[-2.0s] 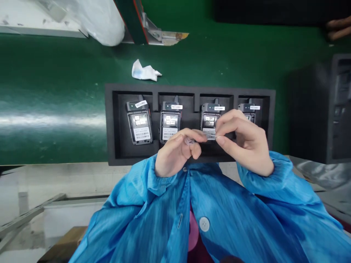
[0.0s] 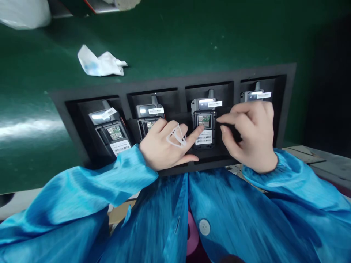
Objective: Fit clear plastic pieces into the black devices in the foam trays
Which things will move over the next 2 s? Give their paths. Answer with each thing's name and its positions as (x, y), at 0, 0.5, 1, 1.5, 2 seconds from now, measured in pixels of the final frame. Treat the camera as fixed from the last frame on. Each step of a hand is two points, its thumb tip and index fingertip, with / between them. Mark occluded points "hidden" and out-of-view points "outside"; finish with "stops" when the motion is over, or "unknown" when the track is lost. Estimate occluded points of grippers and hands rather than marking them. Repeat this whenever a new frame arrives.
bunch of white-edged clear plastic pieces: (176, 136) (174, 136) (173, 135) (180, 120) (177, 131)
left hand: (198, 161)/(202, 127) (196, 161)/(200, 129) (195, 157)/(198, 128) (202, 145)/(197, 116) (195, 152)/(196, 128)
right hand: (224, 129)/(218, 121) (222, 138)/(211, 129) (221, 132)/(213, 117) (224, 132)/(214, 124) (226, 130)/(213, 116)

